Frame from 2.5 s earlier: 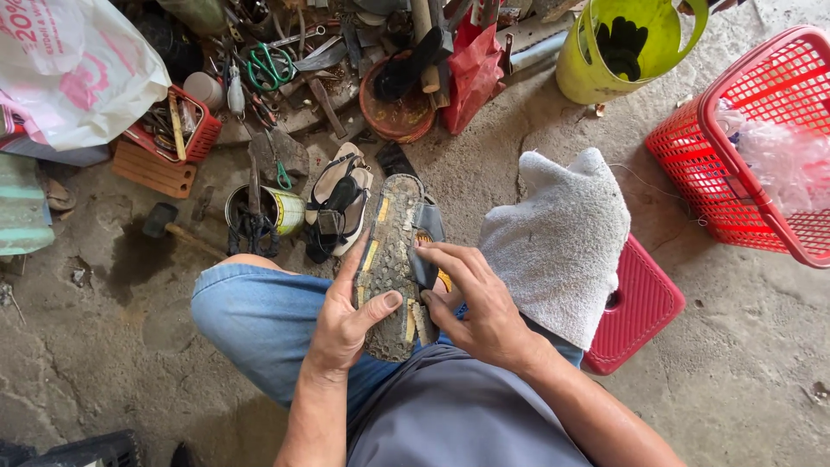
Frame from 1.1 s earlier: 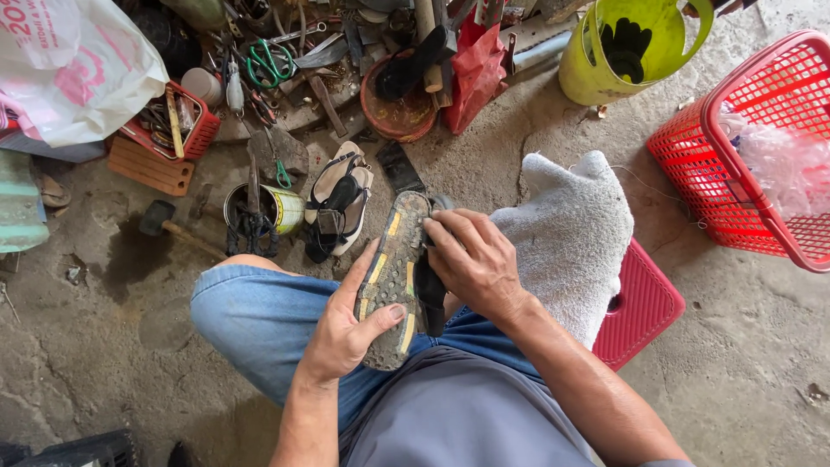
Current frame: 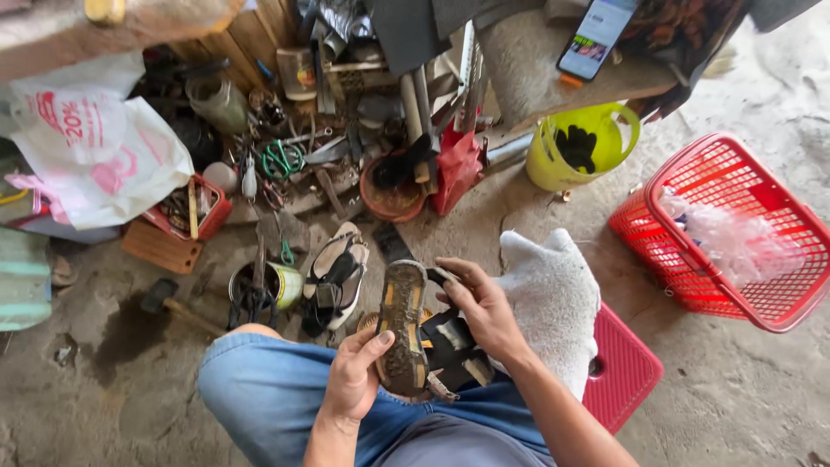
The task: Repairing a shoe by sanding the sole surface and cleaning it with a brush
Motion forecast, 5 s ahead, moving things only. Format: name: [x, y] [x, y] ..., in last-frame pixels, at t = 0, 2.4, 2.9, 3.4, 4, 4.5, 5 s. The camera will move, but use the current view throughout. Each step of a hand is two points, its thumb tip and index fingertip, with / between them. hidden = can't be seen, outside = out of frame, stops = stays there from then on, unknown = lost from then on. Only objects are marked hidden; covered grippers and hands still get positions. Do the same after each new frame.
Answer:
black rubber shoe sole with yellow tread marks: [402, 328] hidden hidden [522, 241] [453, 279] [494, 270] [555, 241]
left hand: [390, 335]/[400, 329] outside [271, 414]/[310, 396] [286, 388]/[228, 369] [388, 302]/[387, 282] [353, 299]/[349, 274] [246, 346]/[220, 329]

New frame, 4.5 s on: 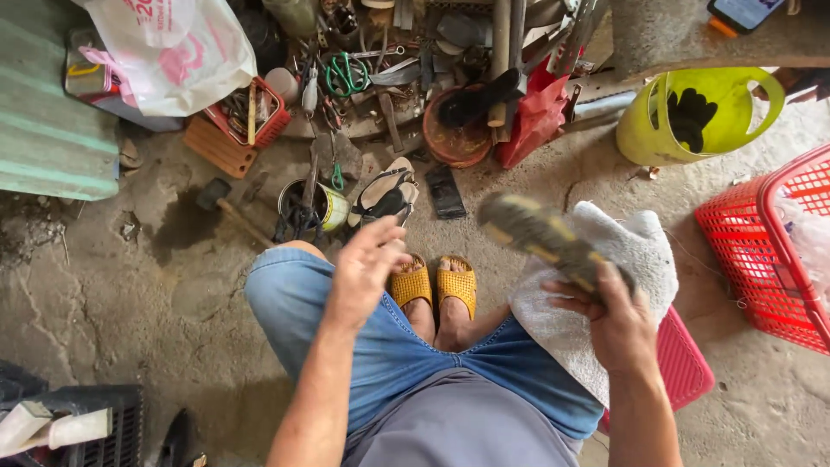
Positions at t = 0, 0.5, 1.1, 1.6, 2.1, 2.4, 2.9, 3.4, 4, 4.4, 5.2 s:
black rubber shoe sole with yellow tread marks: [555, 246] [631, 227] [635, 222] [631, 245] [710, 311] [691, 297] [676, 215] [615, 214] [612, 212] [622, 206] [618, 211]
reddish-brown sandpaper piece: hidden hidden outside outside outside [316, 16] [440, 133] [571, 192] [622, 208] [566, 197] [559, 202]
left hand: [396, 246]/[397, 218] [284, 270]/[260, 248] [254, 265]/[247, 246] outside unknown
right hand: [602, 268]/[583, 255] [690, 252]/[666, 245] [692, 245]/[666, 229] [694, 289]/[665, 275] [761, 363]/[721, 347] [726, 336]/[704, 323] [696, 214]/[685, 212] [617, 231]/[618, 216] [628, 232]/[626, 217] [621, 221]/[625, 210] [621, 228]/[623, 215]

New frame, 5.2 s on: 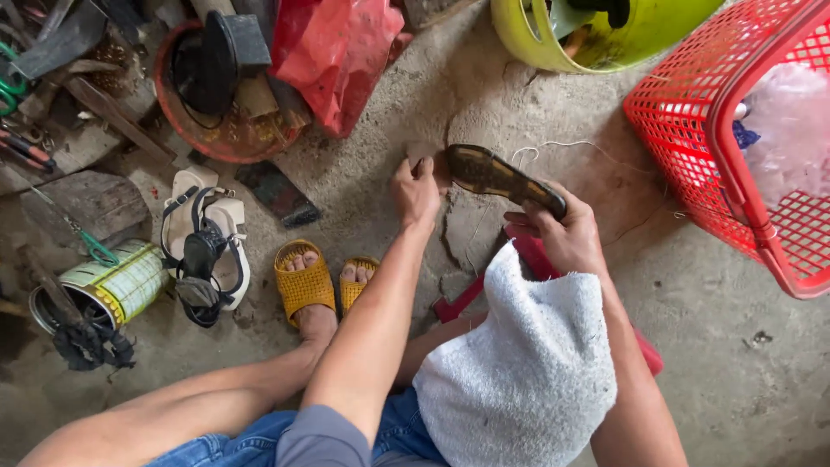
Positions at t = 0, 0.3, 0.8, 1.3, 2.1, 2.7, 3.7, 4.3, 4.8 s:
black rubber shoe sole with yellow tread marks: [503, 179] [504, 176] [507, 181] [515, 182] [503, 177] [501, 189] [501, 189] [540, 198] [625, 311]
reddish-brown sandpaper piece: [427, 165] [425, 157] [432, 168] [489, 188] [537, 206] [446, 186] [456, 194] [511, 240] [457, 293]
left hand: [429, 162]/[427, 165] [423, 152]/[412, 154] [432, 168]/[435, 174] [502, 190]/[500, 201] [550, 211]/[516, 199] [449, 188]/[446, 189] [462, 187]/[462, 194] [525, 230]/[521, 235] [452, 273]/[465, 248]
right hand: [510, 208]/[511, 182] [519, 201]/[520, 171] [507, 209]/[511, 182] [555, 170]/[539, 176] [556, 167]/[540, 194] [507, 195]/[506, 180] [543, 187]/[535, 181] [588, 214]/[577, 191] [701, 389]/[699, 325]

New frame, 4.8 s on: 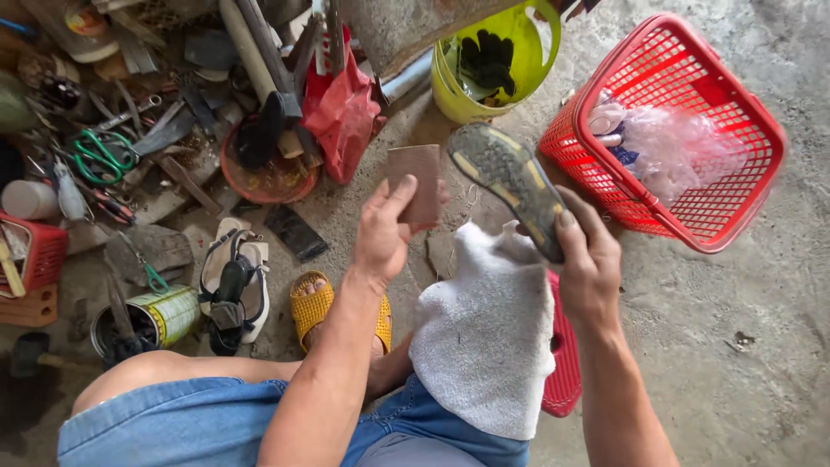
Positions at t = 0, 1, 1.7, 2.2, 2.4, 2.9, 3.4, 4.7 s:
black rubber shoe sole with yellow tread marks: [511, 185] [451, 285] [447, 300] [448, 296] [447, 296] [443, 293] [436, 294] [431, 257]
reddish-brown sandpaper piece: [414, 183] [438, 241] [416, 197] [415, 220] [420, 232] [398, 221] [375, 217] [380, 267]
left hand: [410, 175]/[418, 169] [458, 243]/[438, 233] [422, 194]/[414, 188] [425, 216]/[416, 211] [427, 227]/[421, 224] [404, 215]/[399, 213] [375, 209]/[356, 205] [381, 261]/[375, 252]
right hand: [561, 215]/[554, 187] [478, 243]/[448, 223] [467, 232]/[418, 243] [458, 230]/[425, 246] [469, 228]/[433, 240] [464, 225]/[433, 247] [443, 240]/[436, 217] [477, 230]/[472, 216]

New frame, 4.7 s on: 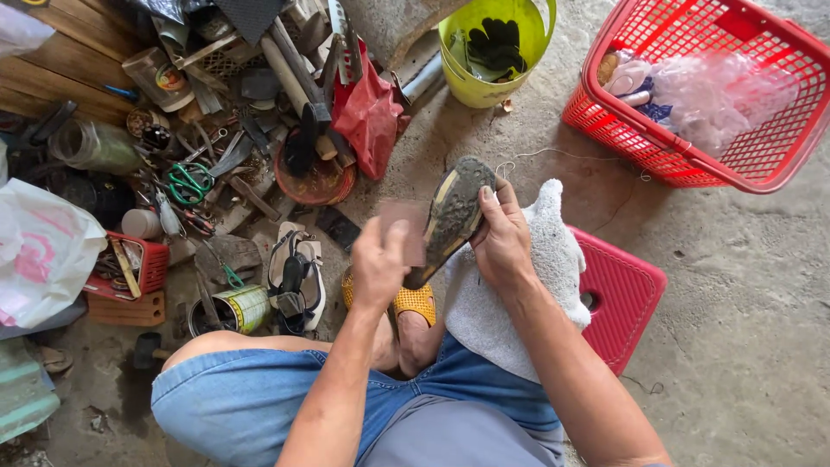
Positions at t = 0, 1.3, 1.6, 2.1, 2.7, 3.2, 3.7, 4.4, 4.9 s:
black rubber shoe sole with yellow tread marks: [450, 221] [541, 295] [515, 279] [550, 274] hidden hidden [497, 239] [496, 241] [521, 235]
reddish-brown sandpaper piece: [402, 231] [472, 290] [553, 308] [359, 253] [211, 299] [243, 240] [246, 241] [512, 258] [216, 205]
left hand: [401, 223]/[398, 220] [470, 278]/[472, 280] [548, 306]/[536, 306] [345, 249]/[350, 258] [206, 308]/[212, 305] [234, 250]/[243, 246] [223, 248]/[238, 247] [504, 255]/[496, 258] [201, 207]/[205, 234]
right hand: [489, 189]/[483, 178] [632, 314]/[593, 278] [579, 313]/[568, 290] [602, 295]/[592, 277] unknown

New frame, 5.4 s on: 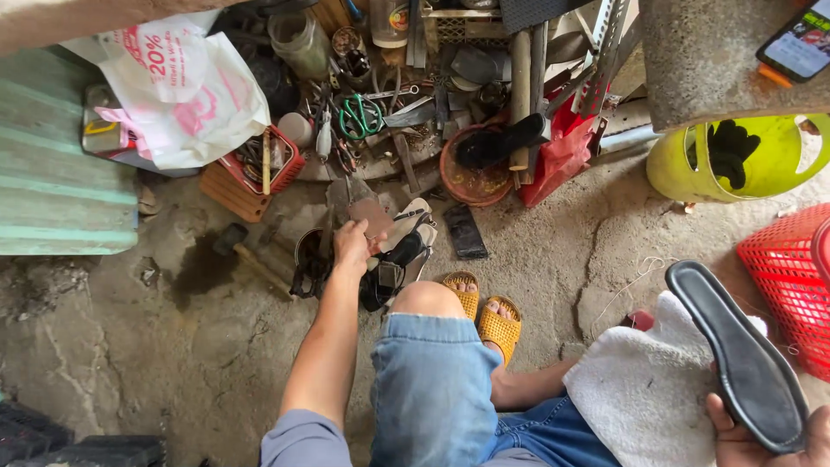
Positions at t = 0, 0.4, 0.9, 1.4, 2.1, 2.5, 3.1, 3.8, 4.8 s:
black rubber shoe sole with yellow tread marks: [737, 355] [741, 351] [741, 369] [766, 373] [729, 392] [776, 413] [757, 423] [740, 419] [722, 406]
reddish-brown sandpaper piece: [371, 217] [367, 206] [362, 191] stops
wooden-handled shoe brush: outside outside outside [490, 134] [744, 397] [755, 452] [707, 372] [704, 400] [737, 380]
left hand: [366, 221]/[364, 228] [364, 173]/[373, 194] outside unknown
right hand: [827, 412]/[771, 362] [818, 395]/[771, 349] [820, 431]/[777, 377] outside/[814, 382] outside/[785, 398] outside/[812, 429] outside/[773, 438] [766, 457]/[777, 447] [786, 397]/[802, 374]

